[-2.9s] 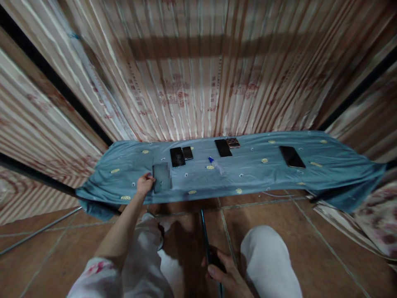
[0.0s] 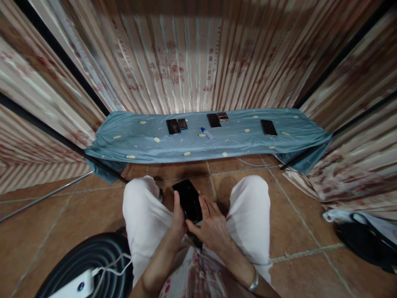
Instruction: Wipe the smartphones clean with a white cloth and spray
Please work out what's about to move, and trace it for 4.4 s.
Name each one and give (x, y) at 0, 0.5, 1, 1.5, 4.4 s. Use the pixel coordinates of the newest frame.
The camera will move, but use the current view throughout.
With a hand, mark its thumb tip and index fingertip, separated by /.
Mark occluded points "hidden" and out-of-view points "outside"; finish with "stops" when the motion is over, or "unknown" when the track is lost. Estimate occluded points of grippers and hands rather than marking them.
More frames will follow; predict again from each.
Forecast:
large black smartphone: (189, 201) (187, 196) (189, 194) (189, 192) (211, 117)
white cloth: hidden (215, 218) (210, 223) (205, 232) (223, 133)
right hand: (188, 219)/(198, 195) (208, 200)/(202, 209) (202, 205)/(203, 216) (192, 214)/(194, 222) (220, 124)/(218, 126)

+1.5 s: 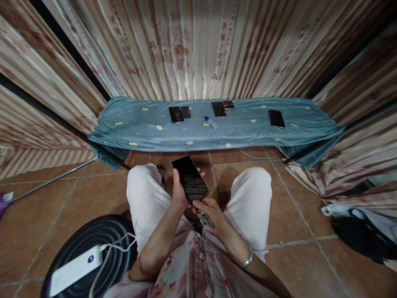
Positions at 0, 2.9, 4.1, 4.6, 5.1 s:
large black smartphone: (190, 180) (217, 107) hidden hidden hidden
white cloth: (205, 219) (228, 123) hidden hidden hidden
left hand: (174, 170)/(195, 166) (187, 129)/(197, 132) (185, 128)/(194, 132) stops
right hand: (193, 202)/(195, 209) (225, 113)/(223, 116) unknown

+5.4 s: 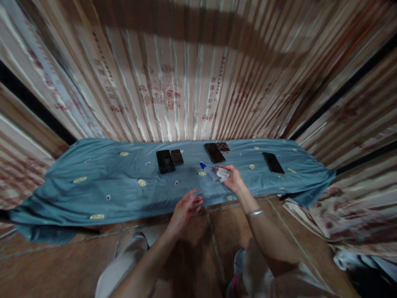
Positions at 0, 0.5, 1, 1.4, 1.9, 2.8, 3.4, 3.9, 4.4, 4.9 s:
white cloth: (222, 174) (193, 188) (186, 193) (193, 194) (185, 191) (187, 197) (185, 190) (189, 190) stops
clear spray bottle with blue top: (210, 172) (210, 172) (210, 172) (210, 172) (210, 172) (206, 169) (204, 202) (203, 201) (200, 197) (199, 196)
left hand: (195, 193)/(197, 190) (192, 188)/(190, 188) (187, 188)/(184, 187) (194, 196)/(193, 190) (189, 194)/(183, 189) (185, 191)/(184, 193) (184, 189)/(182, 187) (194, 194)/(190, 184) (192, 196)/(189, 185) (191, 197)/(188, 186)
right hand: (222, 164)/(219, 163) (195, 187)/(193, 178) (189, 191)/(189, 189) (197, 183)/(196, 182) (195, 188)/(194, 185) (202, 170)/(201, 167) (201, 191)/(191, 183) (196, 196)/(192, 181) (196, 197)/(191, 187) (195, 197)/(191, 188)

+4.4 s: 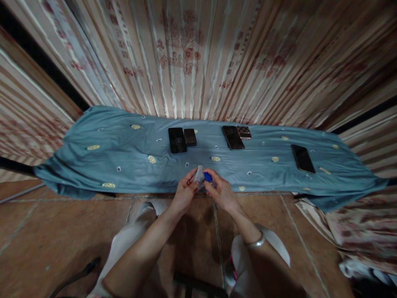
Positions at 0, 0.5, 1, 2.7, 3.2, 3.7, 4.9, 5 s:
white cloth: (199, 175) (198, 177) (191, 175) (213, 187) (217, 179) (222, 162) (212, 160) (215, 161)
clear spray bottle with blue top: (211, 184) (210, 183) (216, 166) (224, 160) stops
smartphone with blue gradient back: (177, 140) (177, 140) (177, 140) (176, 138) (178, 155) (214, 180) (204, 183) (205, 182)
left hand: (203, 182)/(200, 168) (201, 182)/(199, 170) (191, 179)/(190, 167) (184, 150)/(168, 134) (166, 157)/(177, 155) (199, 183)/(205, 181) (193, 187)/(202, 188) (194, 187)/(204, 189)
right hand: (206, 183)/(202, 171) (205, 183)/(201, 172) (215, 171)/(216, 154) (220, 179)/(216, 178) (227, 174)/(222, 171) (211, 186)/(214, 163) (205, 179)/(212, 156) (209, 176)/(217, 154)

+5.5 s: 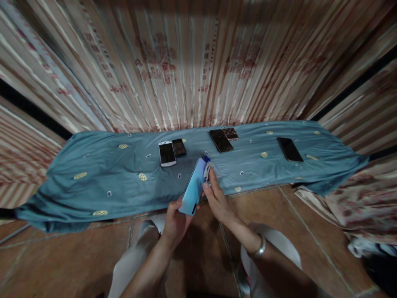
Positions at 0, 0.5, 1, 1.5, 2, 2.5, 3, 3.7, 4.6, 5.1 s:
white cloth: (207, 171) (193, 187) (202, 171) (188, 188) (182, 200) (181, 206) (186, 215) (202, 179) (201, 185) (208, 190)
smartphone with blue gradient back: (194, 187) (189, 180) (199, 192) (187, 178) (178, 184) (180, 189) (180, 190) (205, 208) (194, 194) (206, 200)
left hand: (183, 199)/(194, 190) (185, 195)/(190, 191) (198, 201)/(203, 195) (192, 197)/(187, 181) (180, 184)/(183, 184) (170, 185)/(190, 184) (172, 187)/(193, 187) (200, 200)/(209, 200) (189, 192)/(198, 190) (209, 203)/(205, 190)
right hand: (203, 185)/(209, 168) (190, 205)/(193, 182) (200, 186)/(202, 166) (192, 205)/(186, 185) (183, 224)/(176, 202) (183, 236)/(175, 216) (191, 241)/(183, 213) (203, 198)/(200, 175) (208, 190)/(199, 180) (208, 189)/(205, 174)

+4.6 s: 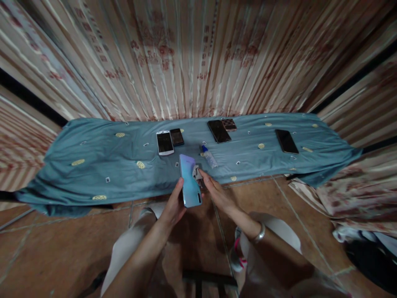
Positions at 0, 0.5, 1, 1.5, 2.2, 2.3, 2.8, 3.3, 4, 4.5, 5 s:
white cloth: (197, 172) (203, 177) (210, 182) (213, 182) (197, 168) (195, 169) (184, 189) (197, 170) (189, 171) (186, 175) (177, 189)
smartphone with blue gradient back: (190, 180) (202, 186) (199, 178) (197, 188) (198, 194) (197, 194) (188, 181) (192, 188) (192, 186) (189, 180) (179, 175)
left hand: (185, 178)/(194, 177) (204, 189)/(200, 177) (201, 192)/(191, 171) (186, 181)/(203, 183) (184, 184)/(203, 185) (184, 182)/(203, 184) (171, 179)/(197, 183) (181, 183)/(197, 181) (186, 182)/(192, 178) (176, 176)/(191, 173) (161, 174)/(187, 173)
right hand: (203, 177)/(196, 168) (204, 176)/(201, 162) (206, 174)/(204, 179) (208, 176)/(207, 179) (201, 181)/(192, 167) (196, 187)/(189, 169) (182, 217)/(176, 195) (192, 191)/(196, 166) (186, 192)/(189, 166) (180, 203)/(183, 174) (170, 227)/(171, 195)

